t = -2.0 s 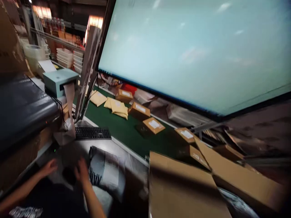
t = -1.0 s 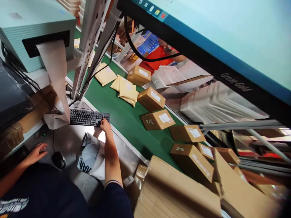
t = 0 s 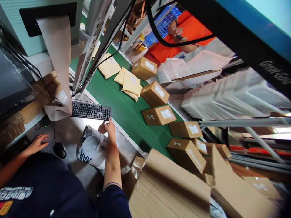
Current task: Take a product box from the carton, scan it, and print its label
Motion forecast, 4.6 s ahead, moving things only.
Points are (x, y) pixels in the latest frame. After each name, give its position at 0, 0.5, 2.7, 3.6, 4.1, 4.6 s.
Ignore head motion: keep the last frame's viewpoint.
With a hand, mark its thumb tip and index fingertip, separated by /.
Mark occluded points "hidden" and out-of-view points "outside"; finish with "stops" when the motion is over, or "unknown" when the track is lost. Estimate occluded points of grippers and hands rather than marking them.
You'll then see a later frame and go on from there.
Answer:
large open cardboard carton: (207, 194) (207, 194) outside outside outside outside

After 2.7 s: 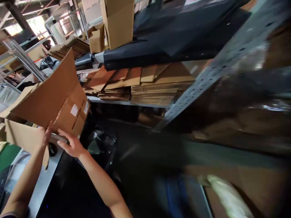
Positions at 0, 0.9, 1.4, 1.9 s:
large open cardboard carton: (50, 109) (33, 118) outside outside

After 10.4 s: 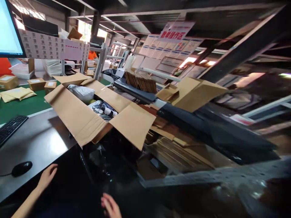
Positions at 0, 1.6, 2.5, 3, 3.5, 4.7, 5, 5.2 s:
olive green product box: hidden hidden (38, 109) (16, 128) (20, 132) outside (0, 160) (10, 147)
left hand: (59, 167)/(59, 165) (93, 123)/(95, 112) (20, 114)/(22, 116) outside (4, 134)/(1, 136) outside outside outside

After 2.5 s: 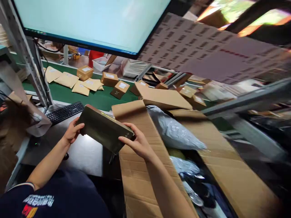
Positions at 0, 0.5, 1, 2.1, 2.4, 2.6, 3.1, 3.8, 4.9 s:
olive green product box: (105, 128) (74, 127) (75, 130) (52, 140) (53, 141) (63, 140) (85, 141) (78, 150) (87, 153)
left hand: (86, 124)/(85, 121) (57, 124)/(62, 124) (65, 128)/(63, 123) (49, 141)/(54, 139) (46, 143)/(52, 140) (55, 142)/(56, 135) (73, 150)/(76, 136) (77, 144)/(84, 140) (76, 163)/(87, 137)
right hand: (118, 135)/(120, 125) (83, 145)/(77, 141) (89, 144)/(94, 136) (58, 162)/(55, 153) (64, 149)/(67, 141) (70, 145)/(70, 140) (85, 151)/(91, 140) (92, 157)/(92, 145) (92, 151)/(95, 145)

